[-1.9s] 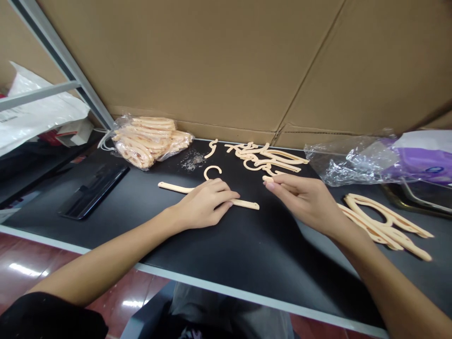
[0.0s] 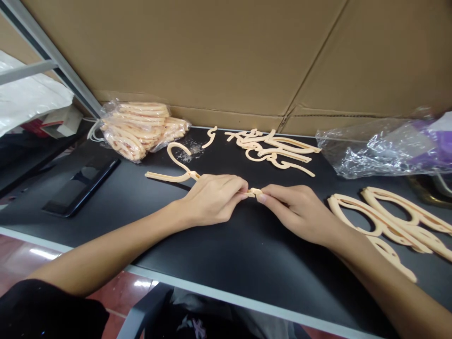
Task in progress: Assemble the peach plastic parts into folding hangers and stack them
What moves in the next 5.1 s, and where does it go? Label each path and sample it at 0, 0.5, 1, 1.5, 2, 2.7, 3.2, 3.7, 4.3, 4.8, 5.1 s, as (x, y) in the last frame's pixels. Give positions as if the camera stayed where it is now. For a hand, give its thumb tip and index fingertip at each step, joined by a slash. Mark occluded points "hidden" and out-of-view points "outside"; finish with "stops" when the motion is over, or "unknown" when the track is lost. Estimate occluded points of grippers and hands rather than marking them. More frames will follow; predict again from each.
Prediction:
peach notched hanger arm extension: (274, 197) (278, 202) (278, 205) (280, 203) (280, 206) (276, 207) (274, 206) (274, 199) (277, 207) stops
left hand: (245, 193)/(241, 195) (245, 197)/(244, 200) (248, 205)/(246, 208) (245, 201)/(244, 202) (246, 203)/(243, 207) (245, 205)/(242, 208) (245, 203)/(242, 207) (241, 192)/(238, 196) (242, 200)/(240, 204) (243, 202)/(241, 206) (244, 203)/(242, 207)
right hand: (260, 197)/(267, 210) (260, 200)/(275, 218) (258, 206)/(274, 223) (261, 203)/(276, 220) (260, 205)/(275, 223) (257, 205)/(265, 220) (259, 206)/(265, 220) (262, 201)/(266, 211) (262, 207)/(265, 218) (261, 206)/(258, 216) (259, 208)/(254, 218)

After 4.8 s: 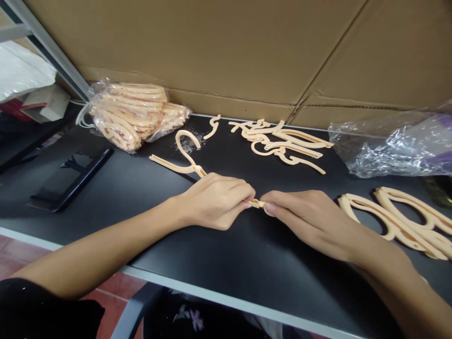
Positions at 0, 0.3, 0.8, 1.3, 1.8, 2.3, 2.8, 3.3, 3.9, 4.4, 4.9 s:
peach notched hanger arm extension: (284, 208) (286, 210) (283, 209) (279, 208) (277, 208) (276, 205) (281, 199) (283, 197) (285, 196) (287, 195) (288, 190)
left hand: (249, 201)/(246, 204) (250, 202)/(247, 206) (250, 204)/(248, 208) (248, 203)/(247, 207) (246, 202)/(246, 207) (249, 201)/(246, 204) (254, 194)/(246, 194) (254, 192)/(241, 193) (254, 193)/(249, 193) (251, 192)/(249, 189) (222, 186)/(208, 151)
right hand: (269, 205)/(263, 215) (267, 208)/(259, 217) (265, 209)/(253, 212) (264, 209)/(259, 215) (266, 209)/(258, 210) (261, 204)/(259, 208) (265, 195)/(267, 202) (274, 204)/(267, 197) (289, 199)/(270, 197) (292, 197)/(273, 195) (298, 195)/(281, 188)

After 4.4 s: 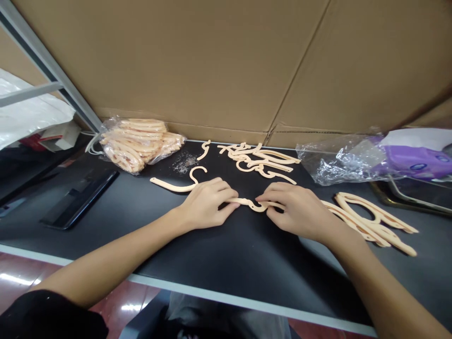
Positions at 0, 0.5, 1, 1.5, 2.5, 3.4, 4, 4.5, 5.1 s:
peach hanger body with hook: (198, 186) (198, 186) (199, 178) (208, 181) (210, 179) (220, 180) stops
peach notched hanger arm extension: (270, 204) (272, 201) (269, 198) (279, 199) (280, 198) (288, 202) (292, 204) stops
left hand: (237, 202)/(236, 200) (214, 198)/(202, 170) (201, 183)/(191, 175) (206, 183)/(205, 178) (200, 185)/(209, 182) (195, 169)/(199, 170) (197, 178)/(202, 171) (213, 190)/(222, 181) (223, 210)/(232, 206)
right hand: (271, 205)/(257, 204) (276, 203)/(263, 198) (279, 202)/(267, 197) (277, 199)/(266, 196) (273, 203)/(265, 199) (269, 200)/(276, 204) (283, 179)/(277, 175) (281, 180)/(278, 182) (278, 180)/(277, 183)

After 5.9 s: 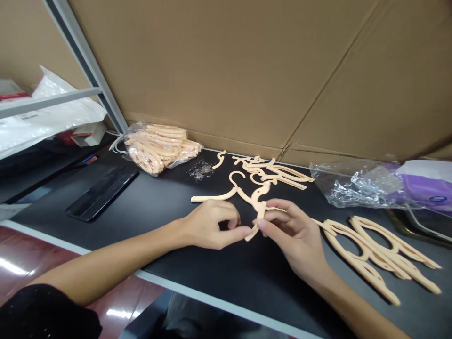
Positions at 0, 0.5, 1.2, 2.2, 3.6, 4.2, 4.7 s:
peach hanger body with hook: (237, 189) (237, 189) (237, 189) (243, 191) (249, 188) stops
peach notched hanger arm extension: (261, 209) (250, 210) (188, 183) (176, 181) (178, 192) stops
left hand: (249, 233)/(235, 234) (251, 216)/(246, 224) (198, 184)/(196, 190) (190, 181)/(190, 187) (191, 191)/(189, 196) (194, 192)/(194, 195) (193, 193)/(189, 200)
right hand: (257, 221)/(264, 208) (241, 230)/(239, 232) (245, 224)/(239, 225) (207, 196)/(204, 198) stops

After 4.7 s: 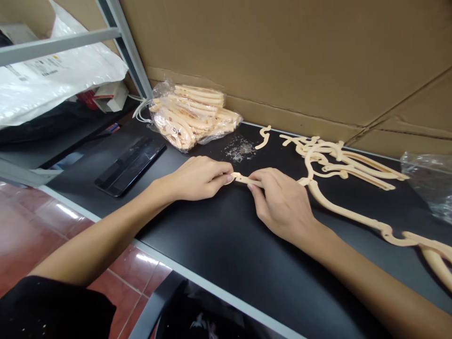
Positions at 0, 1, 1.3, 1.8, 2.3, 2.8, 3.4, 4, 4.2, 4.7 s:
peach notched hanger arm extension: (417, 240) (412, 219) (409, 220) (411, 219) (399, 199) (394, 191) (396, 197) (388, 188) (385, 187) (380, 175)
peach notched hanger arm extension: (218, 176) (220, 181) (221, 183) (219, 185) (218, 186) (219, 185) (219, 188) (217, 188) (216, 190) (219, 191)
left hand: (233, 178)/(224, 185) (231, 183)/(223, 189) (231, 185)/(221, 190) (229, 188)/(221, 194) (230, 189)/(221, 196) (232, 189)/(226, 195) (228, 191)/(221, 197) (227, 194)/(216, 200) (223, 195)/(212, 201) (226, 195)/(224, 202)
right hand: (252, 184)/(249, 183) (250, 187)/(251, 191) (250, 188)/(252, 192) (251, 189)/(250, 193) (248, 190)/(248, 195) (242, 191)/(248, 196) (246, 192)/(252, 198) (244, 196)/(249, 203) stops

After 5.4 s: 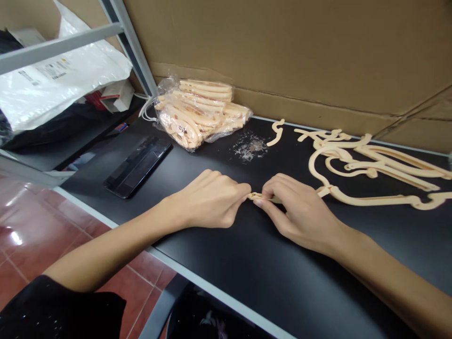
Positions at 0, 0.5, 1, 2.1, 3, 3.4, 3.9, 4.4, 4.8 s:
peach hanger body with hook: (328, 189) (328, 189) (325, 188) (328, 189) (337, 202) (330, 203) (320, 187) (302, 181) (297, 182)
peach notched hanger arm extension: (441, 197) (438, 202) (440, 203) (440, 191) outside outside (412, 243) (440, 249) outside
peach notched hanger arm extension: (232, 197) (233, 197) (234, 198) (233, 196) (229, 187) (223, 184) (221, 176) (202, 179) (203, 188)
left hand: (240, 198)/(232, 205) (238, 199)/(231, 207) (234, 203)/(231, 208) (248, 201)/(233, 202) (244, 189)/(241, 190) (242, 184)/(242, 184) (243, 177)/(241, 175) (224, 179)/(219, 179) (225, 195)/(223, 184)
right hand: (259, 198)/(267, 207) (258, 199)/(267, 208) (258, 200)/(266, 209) (261, 202)/(255, 203) (266, 196)/(260, 205) (316, 212)/(294, 203) (380, 232)/(363, 223) (397, 237)/(390, 233) (413, 268)/(400, 254)

